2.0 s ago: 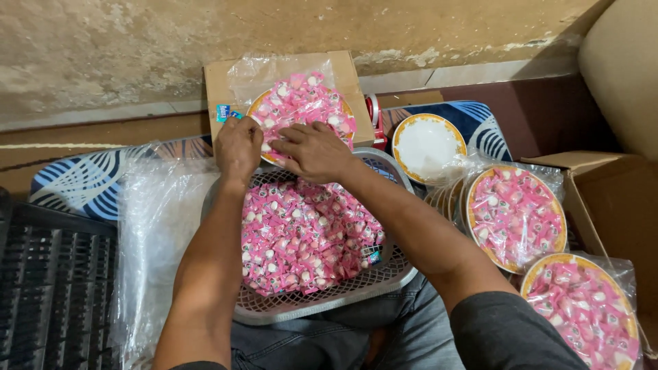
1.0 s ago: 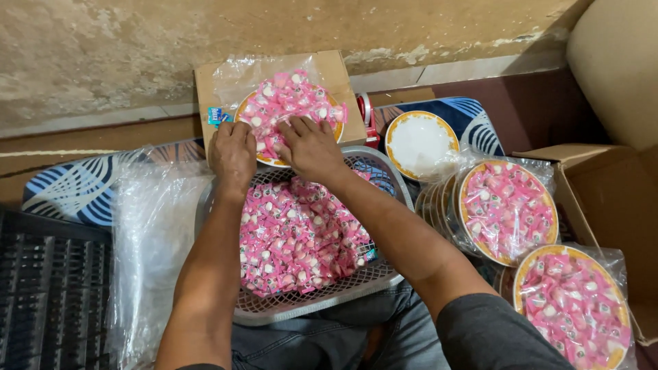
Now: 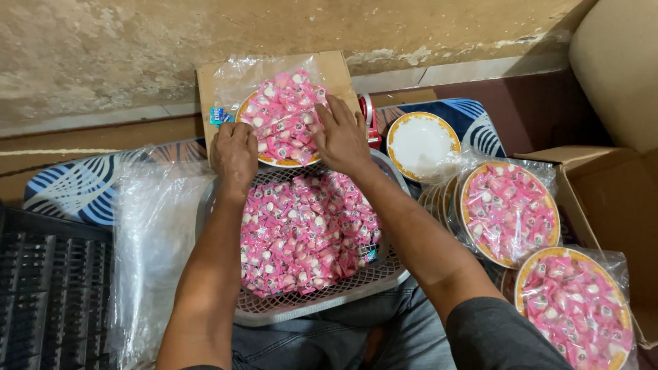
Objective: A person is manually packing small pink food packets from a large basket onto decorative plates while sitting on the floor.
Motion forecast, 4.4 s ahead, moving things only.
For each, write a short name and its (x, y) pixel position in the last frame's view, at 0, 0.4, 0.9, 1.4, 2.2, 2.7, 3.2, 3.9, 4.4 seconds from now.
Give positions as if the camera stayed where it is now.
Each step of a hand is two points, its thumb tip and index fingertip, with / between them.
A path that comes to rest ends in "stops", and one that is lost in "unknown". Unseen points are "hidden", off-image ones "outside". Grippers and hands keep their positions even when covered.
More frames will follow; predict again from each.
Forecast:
plastic-wrapped plate of pink packets: (286, 121) (287, 119) (292, 119) (288, 123) (289, 124) (293, 126) (295, 126) (298, 129) (292, 130)
left hand: (254, 134)/(251, 135) (252, 134)/(249, 134) (259, 149)/(237, 132) (242, 154)/(237, 152) (264, 159)/(261, 161) (258, 162)/(260, 165) (254, 148)/(249, 144) (259, 149)/(256, 150) (257, 161)/(257, 163)
right hand: (318, 128)/(318, 106) (300, 137)/(296, 120) (345, 118)/(344, 105) (342, 130)/(342, 135) (329, 141)/(336, 141) (327, 146)/(341, 142) (313, 155)/(334, 138) (314, 153)/(337, 139) (314, 160)/(338, 144)

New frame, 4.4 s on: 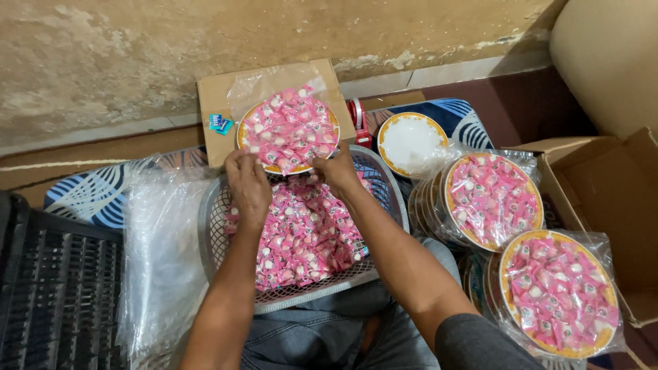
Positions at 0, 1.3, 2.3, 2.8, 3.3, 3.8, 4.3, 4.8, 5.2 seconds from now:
left hand: (257, 160)/(258, 162) (279, 161)/(263, 159) (284, 174)/(278, 171) (280, 177)/(279, 172) (274, 183)/(274, 178) (255, 171)/(249, 168) (268, 182)/(271, 167) (259, 195)/(261, 188) (262, 171)/(259, 165)
right hand: (311, 158)/(332, 143) (326, 151)/(323, 154) (313, 162)/(313, 163) (307, 161)/(322, 163) (300, 166)/(303, 147) (338, 135)/(340, 134) (326, 162)/(318, 155) (341, 166)/(338, 168) (329, 150)/(330, 145)

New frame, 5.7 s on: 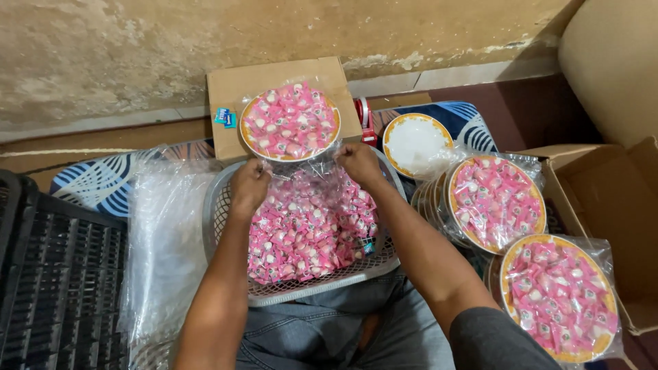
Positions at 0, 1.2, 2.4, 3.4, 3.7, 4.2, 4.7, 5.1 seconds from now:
plastic-wrapped plate of pink packets: (290, 123) (291, 171) (408, 214) (509, 198) (511, 199) (507, 192) (506, 191) (505, 197)
left hand: (271, 174)/(271, 171) (237, 218)/(242, 214) (359, 217)/(358, 216) (464, 190)/(459, 180) (462, 199)/(465, 180) (460, 189)/(462, 171) (460, 188)/(464, 174) (422, 173)/(424, 160)
right hand: (338, 161)/(336, 160) (339, 197)/(341, 181) (493, 232)/(490, 212) (581, 229)/(584, 208) (580, 229)/(584, 210) (574, 228)/(579, 207) (565, 227)/(570, 211) (587, 186)/(590, 174)

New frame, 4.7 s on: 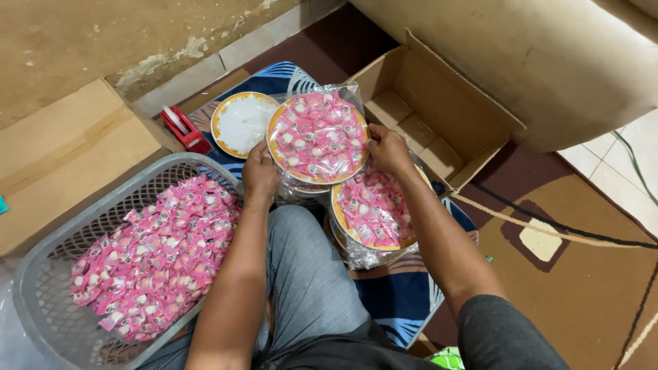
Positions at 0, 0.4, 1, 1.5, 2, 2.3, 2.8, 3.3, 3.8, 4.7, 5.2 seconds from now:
empty white plate with orange rim: (248, 124) (248, 124) (248, 124) (248, 124) (244, 126) (226, 122) (177, 96) (41, 181) (15, 173) stops
left hand: (266, 155)/(267, 140) (228, 157)/(229, 144) (105, 178)/(113, 173) (81, 198)/(100, 197) (85, 205)/(103, 202) (89, 210)/(106, 205) (76, 217)/(95, 212) (55, 221)/(52, 215) (38, 249)/(36, 240) outside outside
right hand: (366, 145)/(368, 130) (325, 111)/(322, 100) (231, 155)/(238, 157) (253, 150)/(257, 157) (255, 154)/(263, 156) (238, 147)/(237, 153) (201, 123)/(208, 127) (114, 179)/(119, 179) (75, 245)/(95, 250) (112, 314)/(114, 313) (129, 301)/(131, 300)

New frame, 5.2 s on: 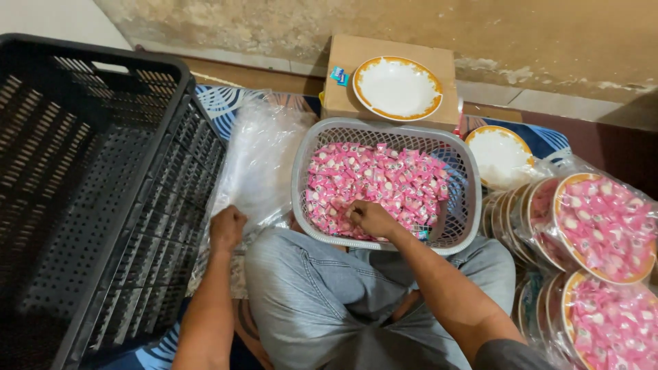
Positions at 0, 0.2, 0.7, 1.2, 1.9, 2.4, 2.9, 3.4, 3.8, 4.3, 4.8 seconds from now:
empty white plate with orange rim: (398, 88) (398, 88) (398, 88) (398, 88) (398, 88) (398, 88) (408, 104) (440, 207) (404, 204) (391, 190) (379, 181)
clear plastic bag: (257, 164) (264, 163) (319, 152) (371, 142) (361, 134) (359, 141) (344, 138) (339, 122) (345, 132) (329, 139) (341, 150)
left hand: (244, 219)/(241, 221) (239, 185)/(236, 193) (317, 135)/(311, 133) (384, 128)/(377, 134) (341, 194)/(337, 190) (333, 169)/(331, 169) (323, 150)/(320, 154) (330, 143)/(325, 147) (326, 156)/(323, 160) (335, 167)/(339, 158) (321, 175)/(325, 170)
right hand: (352, 216)/(349, 216) (358, 206)/(356, 209) (335, 226)/(358, 160) (381, 188)/(398, 158) (404, 141)/(404, 135) (435, 123)/(419, 128) (435, 123)/(435, 121) (488, 192)/(480, 180) (449, 192)/(439, 180) (440, 194)/(435, 181) (424, 197)/(426, 184)

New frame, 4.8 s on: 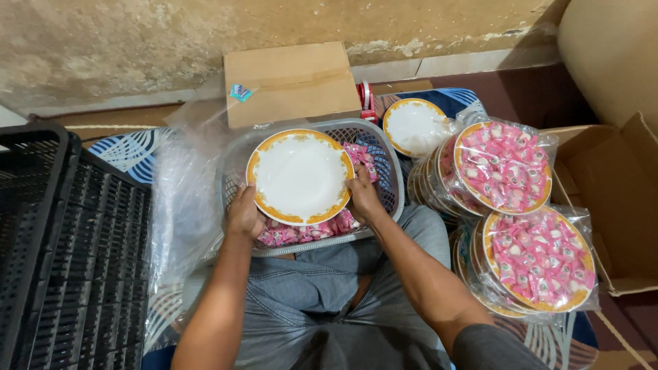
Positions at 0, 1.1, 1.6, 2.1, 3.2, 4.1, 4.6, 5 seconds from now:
empty white plate with orange rim: (301, 177) (306, 185) (303, 173) (301, 164) (313, 176) (301, 107) stops
clear plastic bag: (262, 156) (300, 175) (300, 164) (300, 153) (312, 172) (302, 106) stops
left hand: (247, 186)/(251, 179) (255, 182)/(259, 178) (250, 178)/(255, 178) (245, 168)/(250, 159) (256, 180)/(259, 178) (264, 128)/(254, 116) stops
right hand: (349, 179)/(349, 167) (350, 146)/(350, 151) (353, 160)/(348, 161) (355, 167)/(354, 157) (372, 162)/(364, 161) (340, 117)/(348, 101) (340, 115)/(342, 108) (338, 112)/(338, 110)

